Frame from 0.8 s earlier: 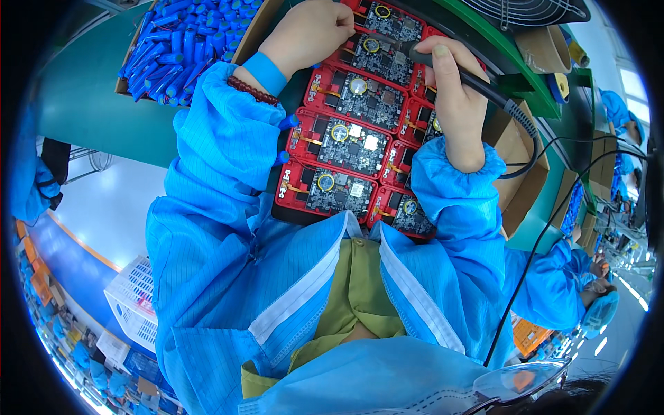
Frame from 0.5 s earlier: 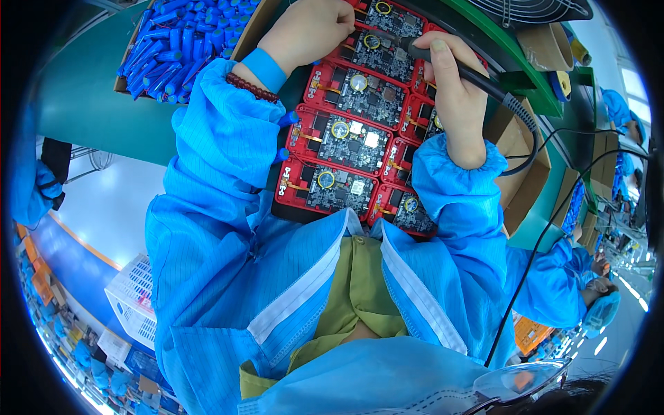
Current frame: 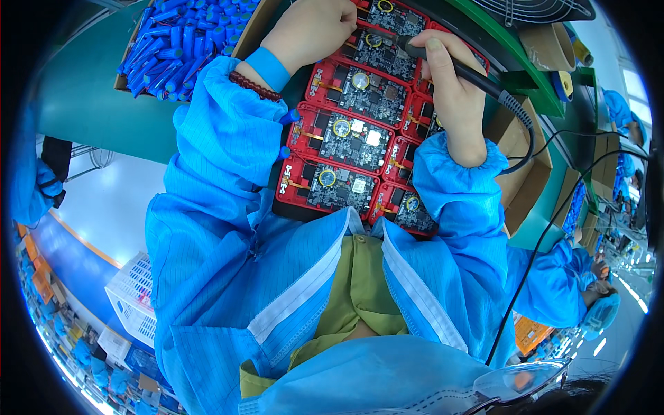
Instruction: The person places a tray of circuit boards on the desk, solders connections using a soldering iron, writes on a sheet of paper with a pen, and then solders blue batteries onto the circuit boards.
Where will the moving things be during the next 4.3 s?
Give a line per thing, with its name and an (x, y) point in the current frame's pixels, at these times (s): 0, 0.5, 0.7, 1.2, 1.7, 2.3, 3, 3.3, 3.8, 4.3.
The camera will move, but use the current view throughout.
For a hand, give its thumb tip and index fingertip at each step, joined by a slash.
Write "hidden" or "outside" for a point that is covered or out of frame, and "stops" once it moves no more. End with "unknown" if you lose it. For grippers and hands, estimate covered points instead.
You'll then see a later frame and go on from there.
black soldering iron: (452, 63) (497, 115) (506, 168) (526, 189) (515, 210) (471, 166) (479, 173) (472, 176) (470, 175) (550, 194)
blue cylindrical battery: hidden hidden hidden hidden hidden (388, 136) (401, 195) (405, 182) (411, 159) hidden
left hand: (348, 22)/(344, 25) (348, 22)/(342, 22) (346, 24)/(344, 23) (317, 3)/outside (195, 29)/(195, 15) (376, 109)/(378, 106) (431, 167)/(432, 169) (423, 173)/(425, 171) (431, 160)/(431, 159) (367, 34)/(368, 34)
right hand: (430, 44)/(417, 42) (498, 112)/(480, 88) (519, 175)/(497, 145) (545, 208)/(524, 180) (533, 235)/(508, 196) (434, 175)/(454, 145) (449, 170)/(462, 153) (447, 171)/(461, 160) (446, 167)/(467, 161) (546, 178)/(558, 170)

